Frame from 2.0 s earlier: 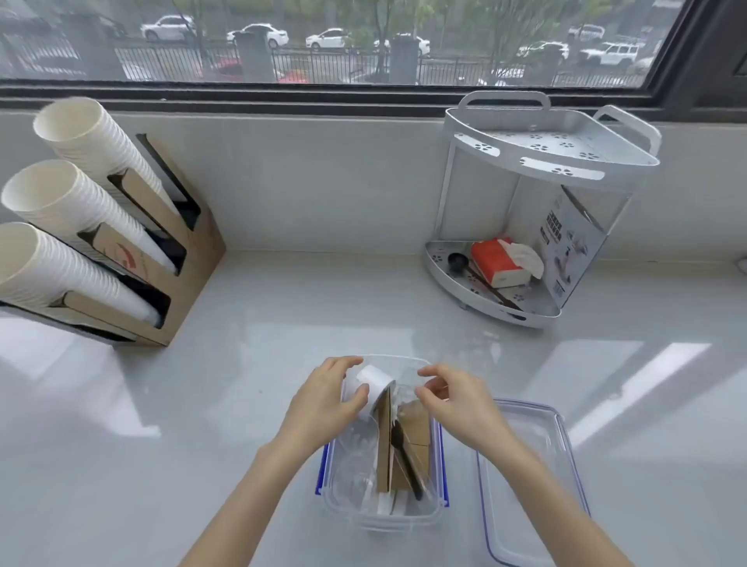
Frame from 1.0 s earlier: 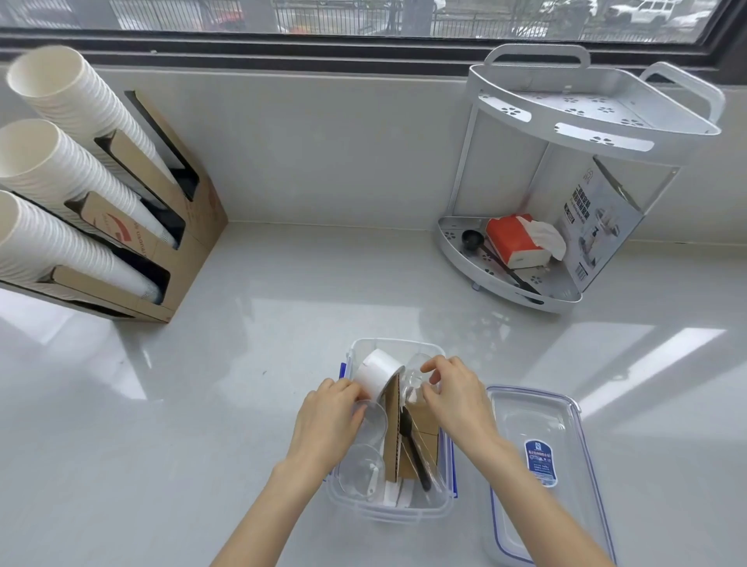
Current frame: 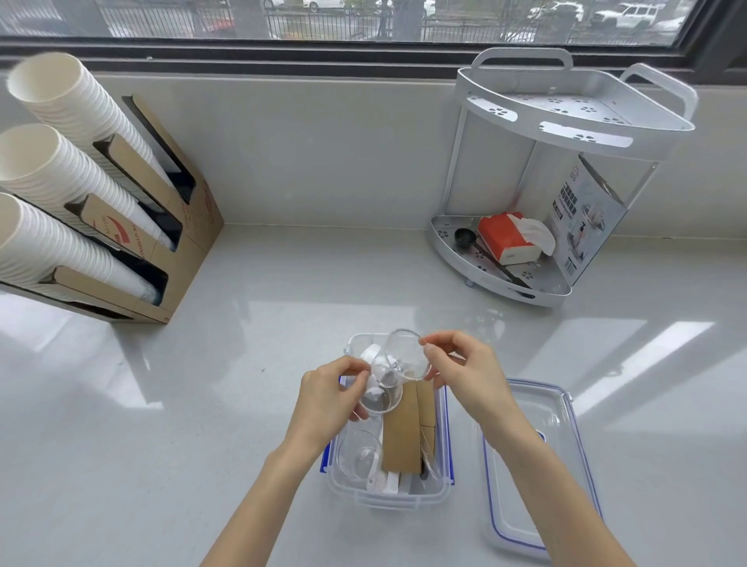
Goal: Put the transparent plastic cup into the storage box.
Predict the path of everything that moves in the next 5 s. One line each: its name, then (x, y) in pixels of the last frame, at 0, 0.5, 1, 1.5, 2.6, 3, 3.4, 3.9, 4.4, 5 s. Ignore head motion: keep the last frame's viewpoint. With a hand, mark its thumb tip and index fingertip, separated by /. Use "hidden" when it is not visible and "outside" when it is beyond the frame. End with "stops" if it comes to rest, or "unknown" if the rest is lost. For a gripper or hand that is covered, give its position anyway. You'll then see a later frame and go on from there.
small clear plastic cup: (404, 355) (396, 383) (397, 399) (421, 386) (413, 399) (409, 397) (409, 394) (404, 398) (391, 392) (392, 394)
small clear plastic cup: (381, 390) (387, 394) (394, 402) (421, 388) (413, 400) (409, 398) (409, 396) (404, 399) (391, 392) (390, 394)
small clear plastic cup: (361, 452) (361, 452) (361, 452) (361, 452) (376, 381) (380, 385) (391, 388) (376, 399) (366, 391) (377, 394)
left hand: (367, 371)/(374, 373) (371, 376)/(382, 377) (374, 377)/(389, 376) (376, 418)/(380, 407) (362, 369)/(370, 372) (365, 371)/(372, 375) (377, 377)/(382, 379) (369, 380)/(375, 384) (359, 379)/(358, 383) (364, 385)/(360, 381)
right hand: (426, 346)/(417, 345) (412, 368)/(404, 370) (405, 385)/(401, 380) (433, 374)/(431, 375) (423, 377)/(423, 380) (422, 378)/(423, 382) (420, 375)/(420, 380) (424, 371)/(411, 370) (410, 401)/(390, 364) (385, 411)/(378, 368)

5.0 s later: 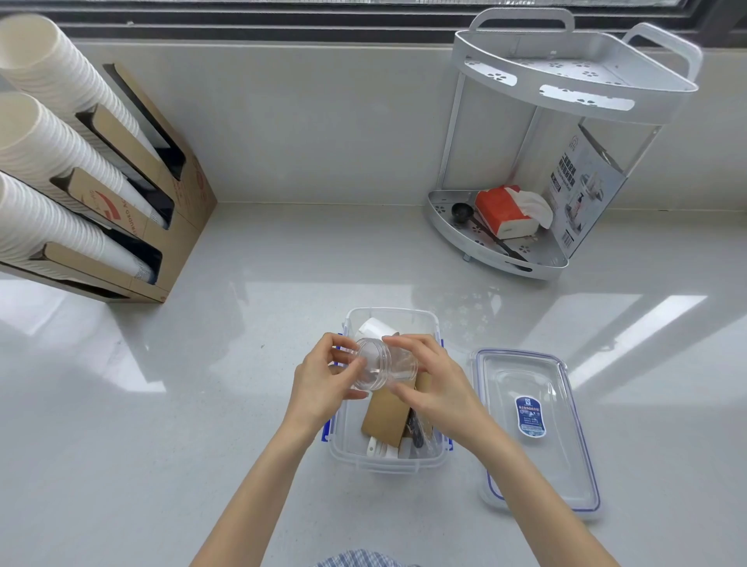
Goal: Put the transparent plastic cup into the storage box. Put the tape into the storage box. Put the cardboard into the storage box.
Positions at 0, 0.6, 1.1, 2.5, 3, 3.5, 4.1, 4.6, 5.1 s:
small clear plastic cup: (391, 365) (382, 366) (376, 389) (361, 422) stops
small clear plastic cup: (389, 365) (382, 364) (376, 387) (361, 420) stops
small clear plastic cup: (376, 365) (382, 358) (376, 382) (361, 417) stops
white tape roll: (375, 331) (375, 331) (375, 331) (371, 327) (375, 315) (378, 327) (373, 318) (372, 316) (369, 331)
brown cardboard sleeve: (386, 416) (386, 416) (386, 416) (386, 416) (386, 416) (386, 416) (386, 416) (386, 416) (414, 366)
left hand: (363, 355)/(360, 352) (349, 336)/(363, 337) (366, 378)/(360, 345) (376, 343)/(371, 317) (384, 338)/(367, 316) (373, 324)/(375, 312) (384, 348)/(374, 307) (380, 351)/(371, 314) (430, 405)/(411, 367)
right hand: (385, 380)/(377, 338) (380, 368)/(390, 329) (367, 379)/(390, 352) (399, 347)/(400, 323) (392, 334)/(380, 311) (387, 332)/(397, 336) (389, 324)/(392, 319) (411, 321)/(402, 312) (434, 347)/(415, 337)

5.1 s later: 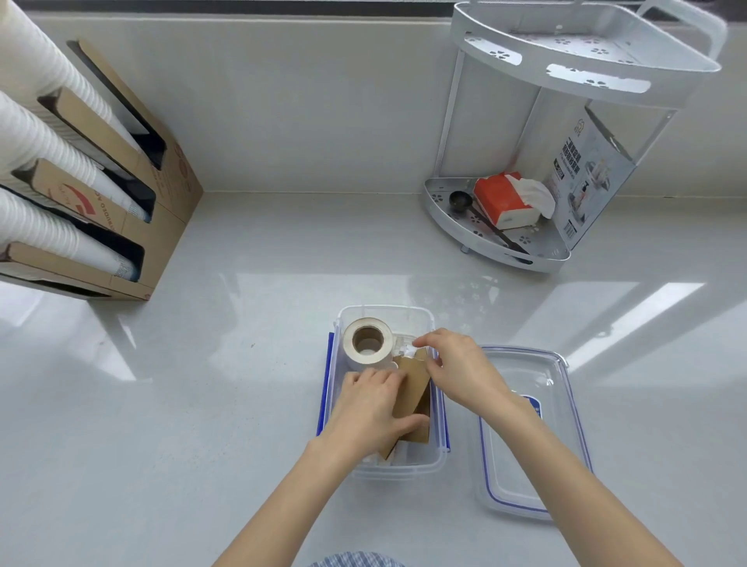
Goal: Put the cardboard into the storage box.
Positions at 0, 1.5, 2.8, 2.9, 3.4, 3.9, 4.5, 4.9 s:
brown cardboard sleeve: (409, 392) (368, 353) (357, 332) (376, 334) (380, 364) (385, 368) (423, 376) (432, 388)
brown cardboard sleeve: (420, 423) (421, 391) (392, 365) (390, 367) (385, 366) (390, 369) (429, 377) (437, 388)
left hand: (427, 409)/(407, 368) (357, 349)/(362, 373) (348, 337)/(367, 316) (363, 342)/(383, 318) (376, 361)/(392, 333) (384, 349)/(411, 341) (416, 383)/(418, 361) (412, 423)/(433, 411)
right hand: (431, 349)/(411, 337) (407, 327)/(420, 330) (422, 315)/(414, 319) (418, 317)/(406, 313) (391, 308)/(386, 311) (389, 324)/(397, 319) (426, 348)/(429, 342) (432, 363)/(430, 327)

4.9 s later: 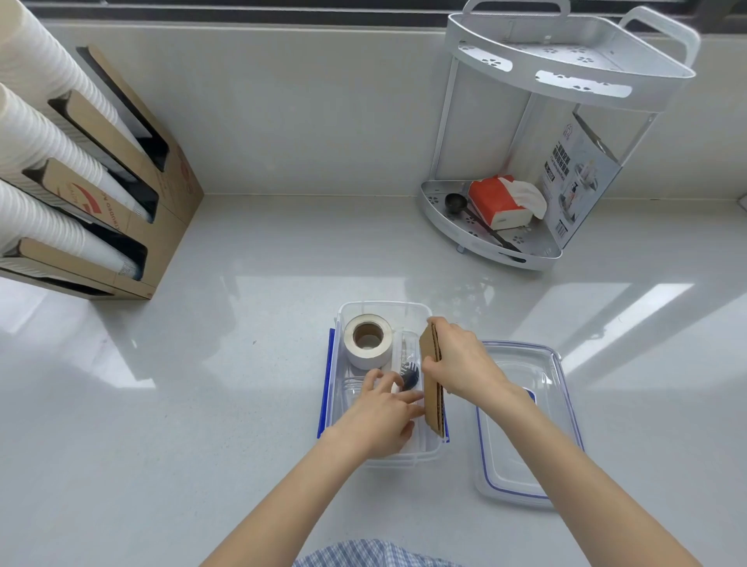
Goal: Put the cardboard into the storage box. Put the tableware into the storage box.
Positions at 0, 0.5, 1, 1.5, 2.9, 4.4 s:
brown cardboard sleeve: (431, 379) (428, 393) (426, 400) (433, 397) stops
brown cardboard sleeve: (435, 379) (434, 395) (431, 401) (437, 390) stops
wrapped black plastic fork: (409, 379) (399, 376) (399, 373) (390, 403) (407, 427) (399, 403)
left hand: (412, 413)/(431, 403) (405, 411)/(418, 399) (406, 396)/(419, 383) (377, 400)/(375, 401) (375, 379)/(382, 370) (372, 380)/(380, 369)
right hand: (431, 355)/(428, 321) (427, 363)/(423, 327) (424, 362)/(422, 334) (404, 382)/(402, 390) (404, 437)/(393, 416) (415, 388)/(406, 378)

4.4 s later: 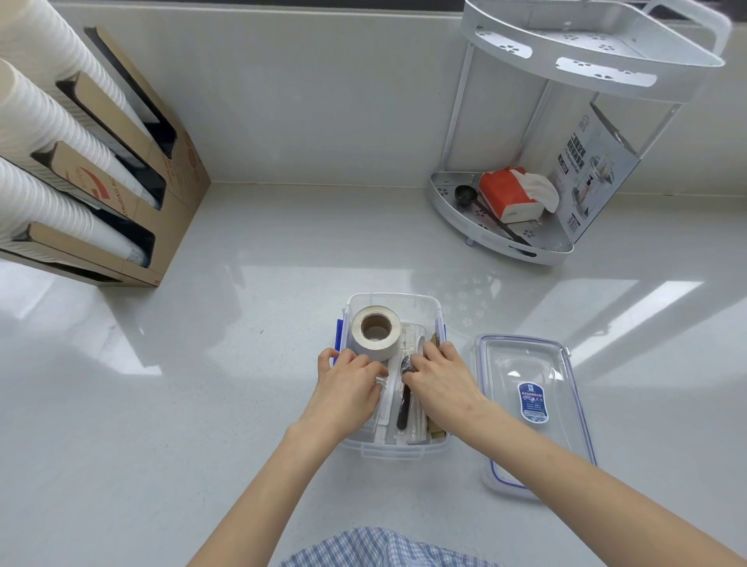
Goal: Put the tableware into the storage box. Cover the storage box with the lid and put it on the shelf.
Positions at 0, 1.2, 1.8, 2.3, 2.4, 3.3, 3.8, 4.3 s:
clear lid with blue trim: (536, 413) (536, 413) (536, 413) (541, 415) (542, 415) (505, 364) (412, 367) (396, 367)
left hand: (380, 371)/(388, 360) (401, 351)/(404, 330) (511, 381)/(506, 363) (514, 416)/(488, 368) (517, 419)/(488, 370) (461, 363)/(446, 317) (363, 364)/(359, 325) (349, 361)/(348, 326)
right hand: (422, 381)/(414, 370) (443, 344)/(434, 317) (538, 372)/(538, 345) (568, 402)/(578, 374) (569, 402)/(578, 377) (533, 345)/(540, 311) (450, 351)/(453, 314) (437, 354)/(443, 324)

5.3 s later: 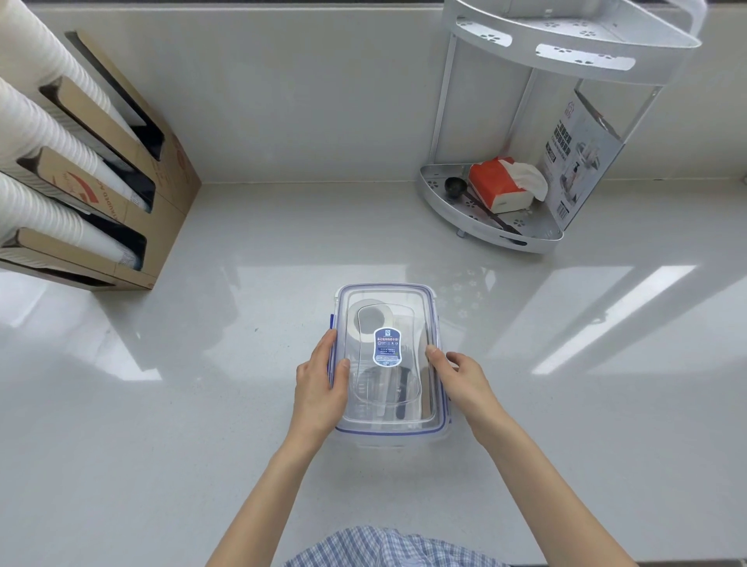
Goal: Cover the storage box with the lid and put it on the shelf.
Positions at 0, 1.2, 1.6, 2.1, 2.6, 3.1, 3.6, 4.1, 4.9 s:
white tape roll: (370, 320) (370, 320) (370, 320) (370, 320) (370, 320) (370, 320) (371, 310) (404, 226) outside
clear lid with blue trim: (389, 358) (387, 355) (388, 355) (388, 355) (387, 353) (388, 354) (389, 343) (430, 255) outside
clear storage box with blue latches: (389, 369) (387, 365) (387, 366) (387, 365) (387, 365) (388, 365) (389, 355) (430, 273) outside
left hand: (343, 356)/(334, 325) (342, 356)/(331, 325) (346, 354)/(315, 346) (344, 353)/(335, 347) (342, 350)/(338, 334) (347, 352)/(330, 335) (346, 341)/(346, 342) (374, 256)/(377, 260) outside
right hand: (428, 346)/(443, 353) (428, 344)/(437, 327) (426, 344)/(438, 324) (427, 344)/(439, 324) (429, 344)/(438, 327) (428, 344)/(439, 327) (436, 336)/(430, 354) (480, 251)/(483, 288) outside/(651, 27)

